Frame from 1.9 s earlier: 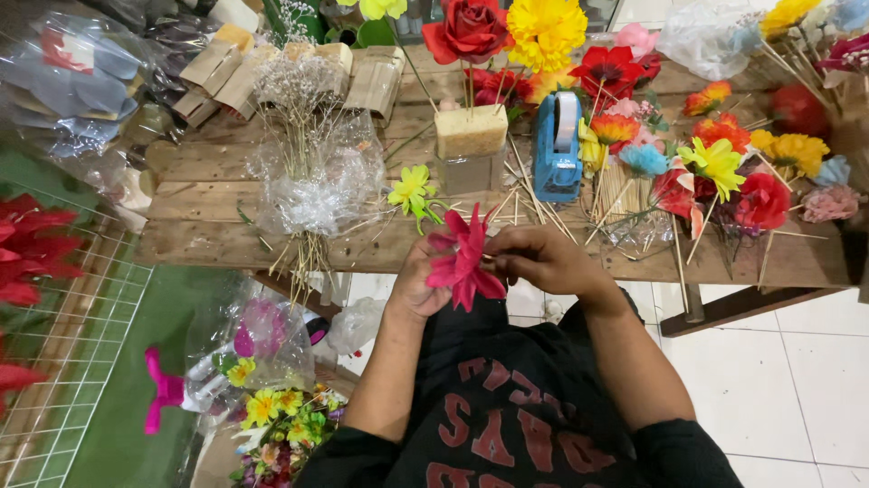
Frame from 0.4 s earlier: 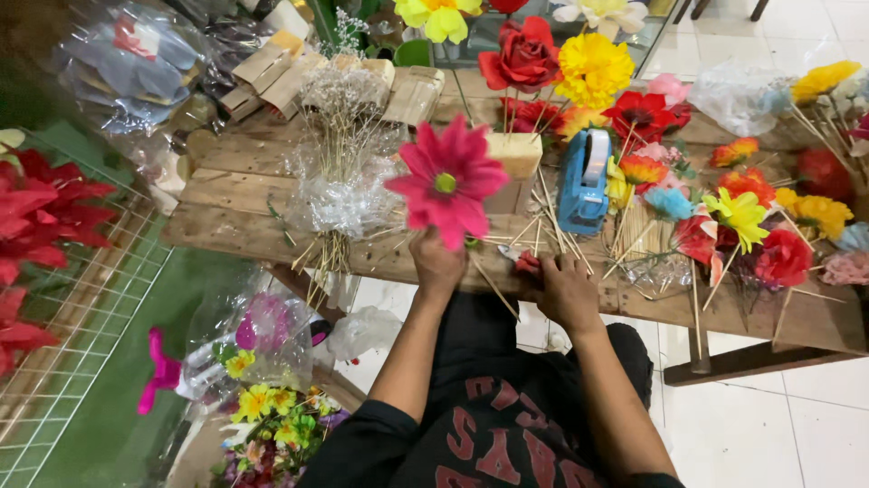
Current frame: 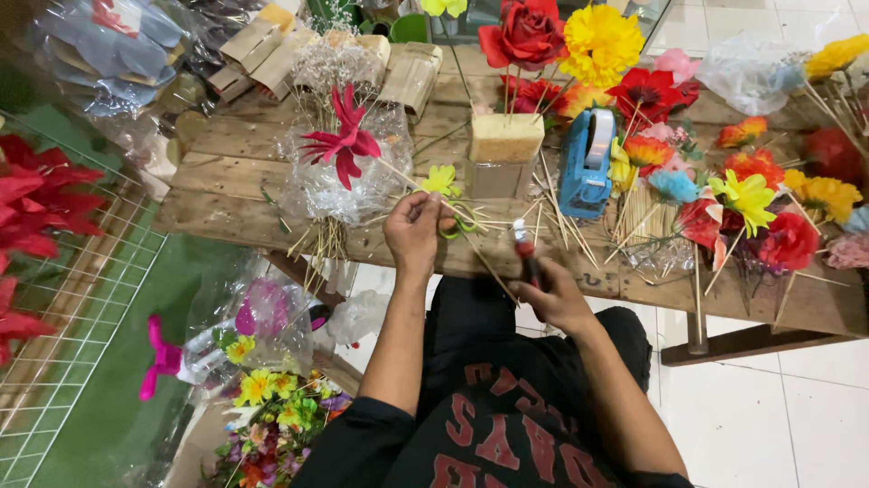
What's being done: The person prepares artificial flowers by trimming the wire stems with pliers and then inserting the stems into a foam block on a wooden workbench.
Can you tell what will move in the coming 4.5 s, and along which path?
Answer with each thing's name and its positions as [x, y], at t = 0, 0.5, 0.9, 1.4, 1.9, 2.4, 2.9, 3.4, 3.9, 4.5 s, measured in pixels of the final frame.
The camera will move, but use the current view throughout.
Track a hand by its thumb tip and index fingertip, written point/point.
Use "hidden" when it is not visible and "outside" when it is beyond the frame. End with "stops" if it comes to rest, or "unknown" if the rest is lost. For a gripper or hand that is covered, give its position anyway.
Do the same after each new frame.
magenta daisy flower: [344, 137] [328, 137] [317, 144] [333, 140] [352, 133] [448, 48] [418, 35] [441, 28] [436, 24] [436, 48]
red-handled pliers: [527, 258] [492, 268] [490, 263] [494, 256] [545, 243] [546, 245] [542, 256] stops
left hand: [437, 204]/[436, 202] [430, 200]/[430, 202] [428, 202]/[427, 203] [435, 205]/[433, 206] [439, 165]/[437, 164] [479, 108]/[481, 110] [465, 104]/[466, 105] [465, 107]/[469, 111] [472, 105]/[471, 104] [471, 119]/[472, 110]
right hand: [512, 292]/[526, 290] [496, 308]/[489, 291] [494, 304]/[477, 277] [492, 300]/[476, 271] [533, 271]/[563, 264] [538, 269]/[567, 262] [517, 184]/[526, 136] [515, 181]/[522, 138] stops

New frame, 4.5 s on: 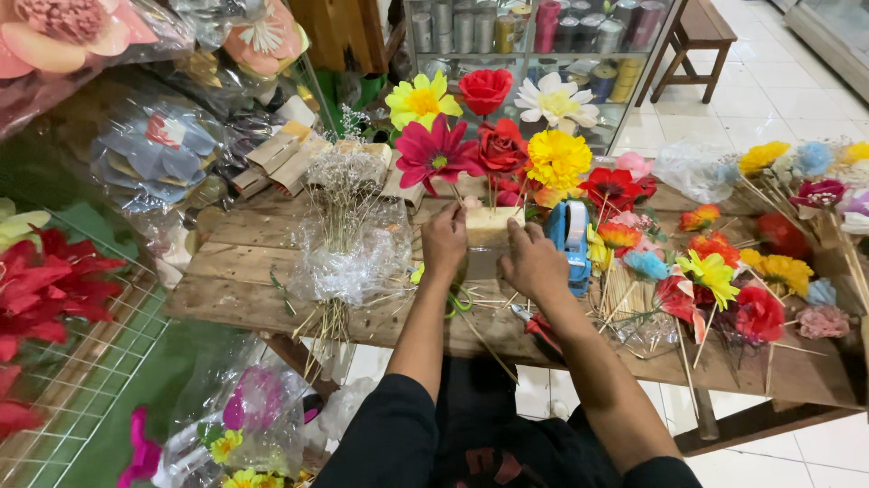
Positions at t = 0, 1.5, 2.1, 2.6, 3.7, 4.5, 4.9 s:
magenta daisy flower: [437, 156] [440, 161] [440, 168] stops
left hand: [468, 210]/[468, 203] [471, 208]/[466, 214] [462, 185]/[450, 171] [464, 155]/[410, 157] [476, 218]/[466, 210] [466, 213]/[464, 215] [468, 221]/[460, 211]
right hand: [505, 264]/[509, 225] [505, 265]/[510, 227] [507, 266]/[509, 229] [506, 268]/[509, 230] [508, 266]/[509, 229] [507, 267]/[511, 228] [543, 264]/[542, 242]

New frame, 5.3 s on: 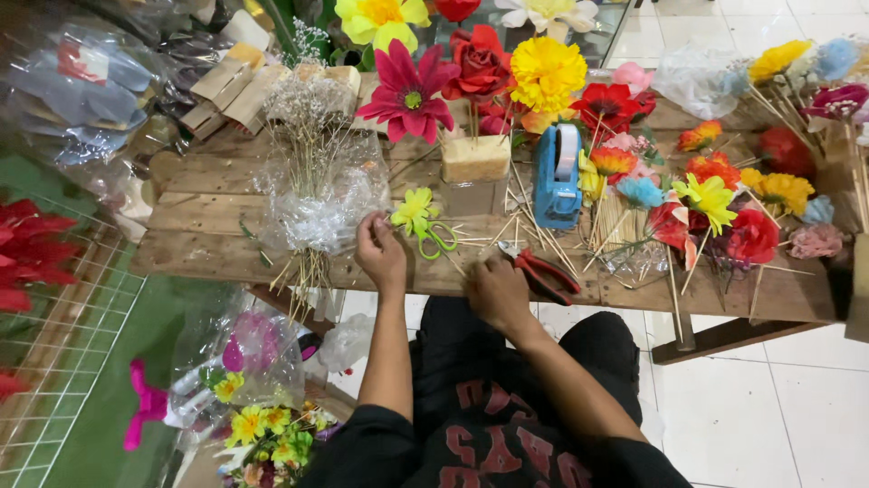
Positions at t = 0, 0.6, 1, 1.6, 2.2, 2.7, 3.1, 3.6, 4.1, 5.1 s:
red-handled pliers: [540, 271] [540, 271] [540, 271] [536, 259] [543, 289] [568, 280] [552, 271] [561, 271] [549, 255] [563, 266]
yellow flower with orange center: [414, 210] [454, 248] [489, 253] [362, 245] [476, 295] [517, 288] [505, 276] [497, 270] [485, 223] [508, 135]
left hand: [378, 226]/[381, 218] [472, 279]/[471, 279] [482, 287]/[483, 285] [419, 255]/[414, 257] [515, 268]/[504, 272] [559, 267]/[545, 264] [553, 252]/[548, 239] [542, 261]/[570, 240] [511, 249]/[506, 253] [467, 179]/[478, 153]
right hand: [467, 288]/[476, 279] [489, 298]/[491, 302] [485, 301]/[482, 308] [526, 284]/[546, 267] [525, 312]/[524, 302] [541, 290]/[551, 296] [533, 283]/[537, 284] [529, 280]/[536, 285] [543, 278]/[570, 253] [497, 165]/[498, 139]

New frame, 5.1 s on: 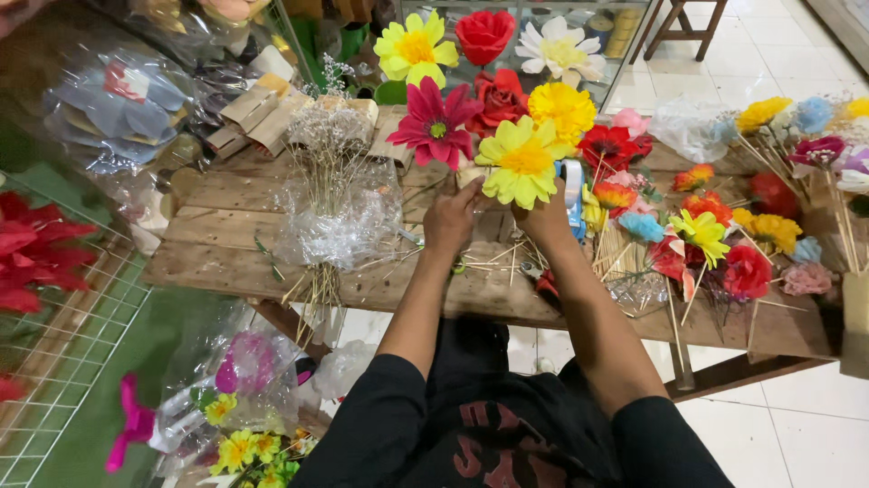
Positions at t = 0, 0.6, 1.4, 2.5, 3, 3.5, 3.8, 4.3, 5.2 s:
red-handled pliers: [547, 286] [547, 286] [547, 286] [547, 286] [547, 286] [547, 286] [547, 286] [547, 286] [568, 270]
yellow flower with orange center: [523, 161] [505, 177] [502, 169] stops
small orange ruffled flower: [706, 207] [706, 207] [706, 207] [706, 207] [706, 207] [706, 207] [746, 105] [565, 212] [393, 203]
small orange-yellow flower: [694, 178] [694, 178] [694, 178] [694, 178] [694, 178] [694, 178] [696, 211] [670, 184] [670, 184]
left hand: [480, 202]/[491, 178] [472, 205]/[488, 180] [467, 209]/[466, 211] [398, 319]/[401, 292] [466, 371]/[451, 336] [463, 405]/[431, 388] [491, 435]/[465, 439] [572, 317]/[575, 290] [448, 262]/[446, 267]
right hand: [509, 190]/[511, 166] [495, 200]/[500, 198] [504, 194]/[504, 198] [622, 234]/[615, 247] [636, 235]/[640, 233] [761, 263]/[764, 270] [795, 222]/[796, 216] [572, 303]/[571, 298] [572, 293]/[581, 300]

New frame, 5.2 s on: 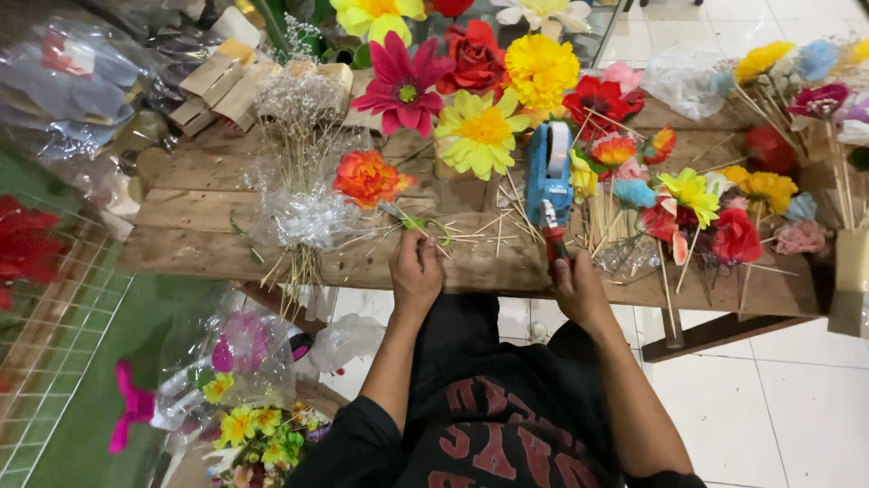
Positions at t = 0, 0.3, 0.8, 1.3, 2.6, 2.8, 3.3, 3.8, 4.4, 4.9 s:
red-handled pliers: [555, 244] [517, 274] [534, 248] [552, 279] stops
small orange ruffled flower: [371, 179] [317, 177] [388, 167] [420, 169] stops
red-orange gerbera flower: hidden hidden hidden hidden [340, 167] [327, 136] [287, 113] [542, 166] [607, 105] [473, 231]
left hand: [430, 241]/[428, 245] [418, 235]/[422, 236] [450, 234]/[450, 234] [452, 231]/[450, 232] [374, 196]/[367, 190] [298, 149]/[311, 155] [323, 135]/[303, 128] [488, 229]/[480, 184] [457, 230]/[461, 227] [471, 261]/[466, 260]
right hand: [559, 266]/[570, 273] [501, 302]/[513, 297] [524, 258]/[538, 255] [502, 199]/[493, 207] [470, 271]/[478, 267] [450, 252]/[445, 238] [436, 267]/[427, 258] [456, 263]/[452, 257] [492, 205]/[488, 202] [491, 278]/[485, 277]

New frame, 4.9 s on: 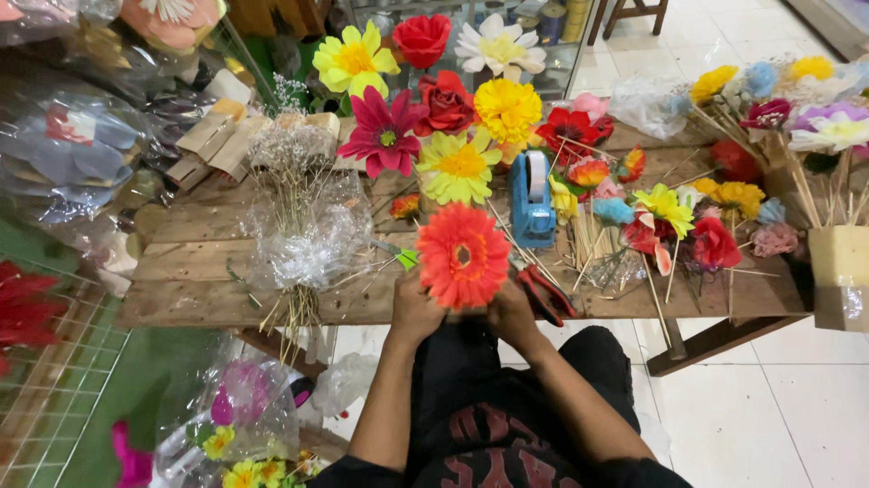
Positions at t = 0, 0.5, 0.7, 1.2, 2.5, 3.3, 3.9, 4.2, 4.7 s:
red-handled pliers: [542, 290] [538, 272] [503, 295] [493, 305] [511, 286] stops
red-orange gerbera flower: [462, 256] [293, 267] [344, 311] [440, 369] [631, 135] [582, 93] [566, 104] stops
left hand: [462, 285]/[457, 285] [397, 279]/[397, 280] [435, 289]/[432, 291] [477, 309]/[468, 301] [441, 213]/[433, 188] [436, 199]/[433, 187] [433, 201]/[431, 188] stops
right hand: [484, 300]/[478, 300] [539, 287]/[553, 290] [501, 321]/[503, 324] [491, 315]/[489, 317] [517, 159]/[514, 165] [498, 161]/[495, 165] [488, 165]/[483, 167] [488, 164]/[486, 165] [487, 170]/[490, 161]

